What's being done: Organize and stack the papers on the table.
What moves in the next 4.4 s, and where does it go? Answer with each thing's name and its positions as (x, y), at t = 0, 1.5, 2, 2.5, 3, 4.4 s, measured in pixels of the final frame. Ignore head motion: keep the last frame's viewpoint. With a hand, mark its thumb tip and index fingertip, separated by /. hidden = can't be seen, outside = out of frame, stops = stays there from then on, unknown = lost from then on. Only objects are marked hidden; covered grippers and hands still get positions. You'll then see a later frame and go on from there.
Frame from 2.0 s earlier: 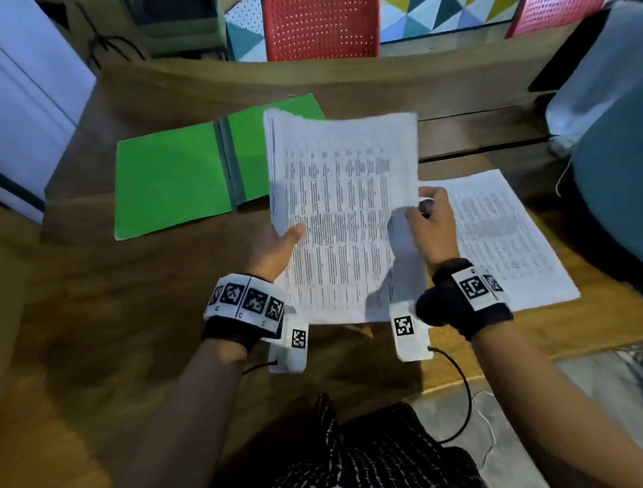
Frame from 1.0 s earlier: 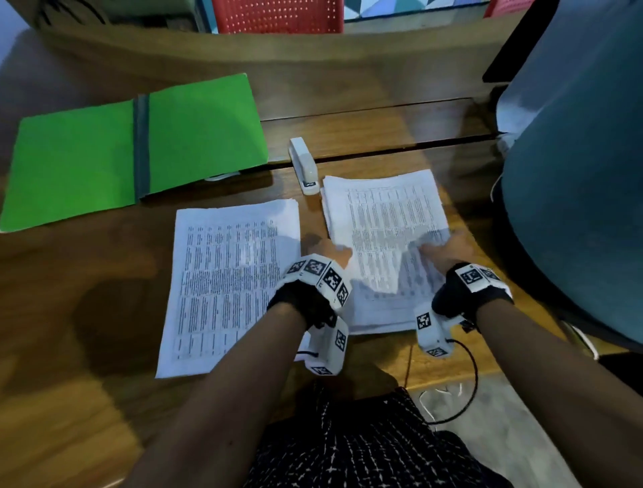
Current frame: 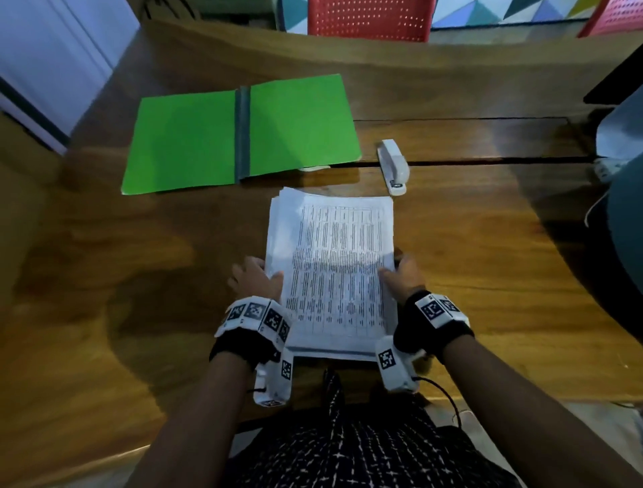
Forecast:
stack of printed papers: (332, 270) (277, 221) (281, 219) (257, 185) (276, 197) (270, 256)
left hand: (278, 271)/(261, 265) (155, 146)/(170, 136) (204, 241)/(171, 135) (216, 145)/(180, 115) (239, 173)/(229, 144) (231, 259)/(229, 249)
right hand: (379, 268)/(392, 264) (362, 200)/(395, 148) (362, 184)/(381, 158) (361, 143)/(402, 111) (345, 165)/(386, 133) (343, 283)/(343, 283)

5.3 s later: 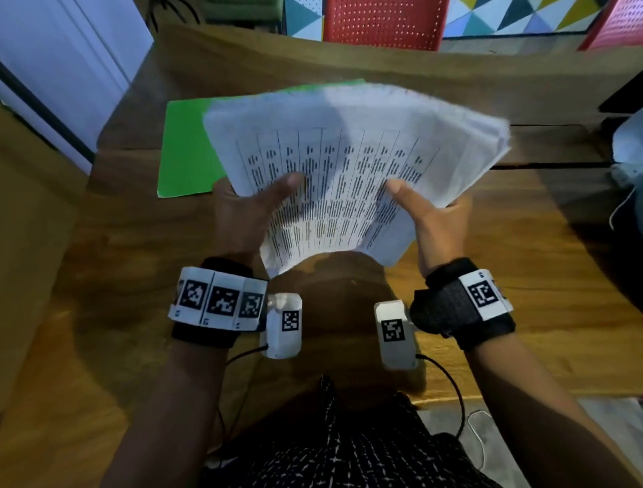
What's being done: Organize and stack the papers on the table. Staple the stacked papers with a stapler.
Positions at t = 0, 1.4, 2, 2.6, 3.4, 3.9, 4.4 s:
stack of printed papers: (344, 176) (341, 281) stops
white stapler: (427, 169) (427, 169) (422, 161) (439, 135) (348, 195) (334, 213) (335, 214)
left hand: (300, 183)/(282, 163) (307, 228)/(286, 206) (368, 231)/(352, 201) (372, 198)/(355, 175) (286, 227)/(280, 220) (290, 221)/(274, 228) (287, 218)/(286, 219)
right hand: (389, 187)/(410, 162) (388, 228)/(388, 224) (423, 169)/(435, 161) (441, 147)/(451, 147) (343, 185)/(351, 189) (331, 205)/(333, 213) (330, 206)/(332, 215)

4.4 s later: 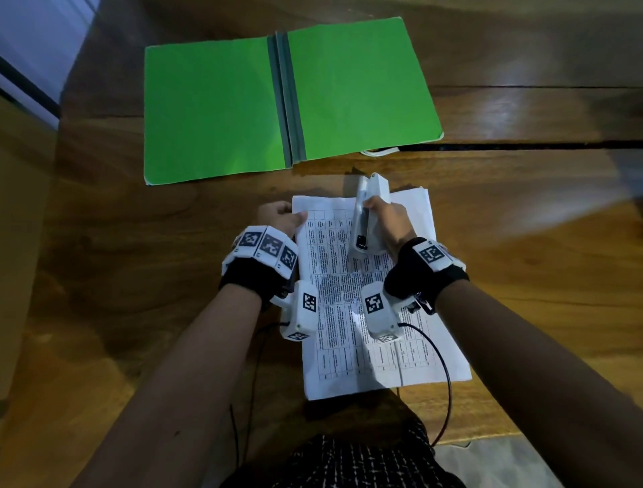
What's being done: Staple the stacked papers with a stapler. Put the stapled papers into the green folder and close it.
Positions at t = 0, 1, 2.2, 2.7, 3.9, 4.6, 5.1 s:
stack of printed papers: (374, 290) (374, 289) (372, 287) (365, 285) (431, 280) (430, 291) (430, 291)
white stapler: (370, 213) (319, 161) (303, 166) (305, 164) (471, 131) (479, 141) (479, 141)
green folder: (287, 99) (287, 99) (287, 99) (287, 99) (287, 99) (287, 99) (257, 84)
left hand: (309, 215)/(307, 214) (305, 214)/(301, 215) (287, 218)/(301, 204) (291, 215)/(299, 204) (379, 202)/(373, 204) (315, 203)/(306, 200) (292, 173)/(260, 133)
right hand: (363, 202)/(363, 211) (310, 152)/(314, 153) (288, 140)/(296, 163) (299, 140)/(303, 166) (470, 134)/(484, 125) (420, 137)/(430, 139) (386, 127)/(389, 117)

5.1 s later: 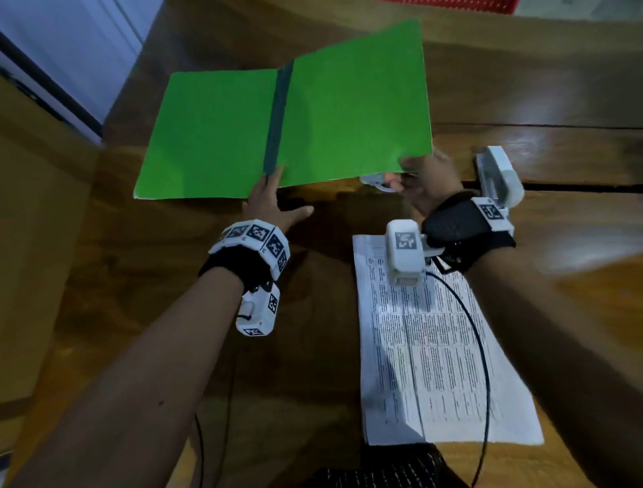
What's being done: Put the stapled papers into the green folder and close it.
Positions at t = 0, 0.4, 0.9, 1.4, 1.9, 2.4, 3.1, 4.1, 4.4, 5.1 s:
stack of printed papers: (437, 334) (437, 334) (437, 334) (437, 334) (452, 332) (486, 217) (320, 288) (300, 308) (300, 308) hidden
green folder: (279, 121) (238, 233) (220, 287) (229, 312) (229, 312) (229, 312) (229, 312) (221, 319) (188, 346) (316, 313)
left hand: (307, 207)/(279, 167) (261, 232)/(245, 215) (263, 304)/(239, 273) (327, 345)/(287, 289) (365, 359)/(348, 305) (345, 316)/(339, 303) (230, 318)/(197, 279) (109, 342)/(56, 321) outside/(0, 313) (284, 319)/(232, 301)
right hand: (401, 167)/(406, 157) (376, 290)/(368, 276) (386, 329)/(390, 285) (445, 336)/(481, 319) (495, 319)/(505, 315) (600, 221)/(601, 184) (369, 288)/(374, 282) (228, 370)/(233, 317) (235, 372)/(237, 316) (375, 292)/(374, 299)

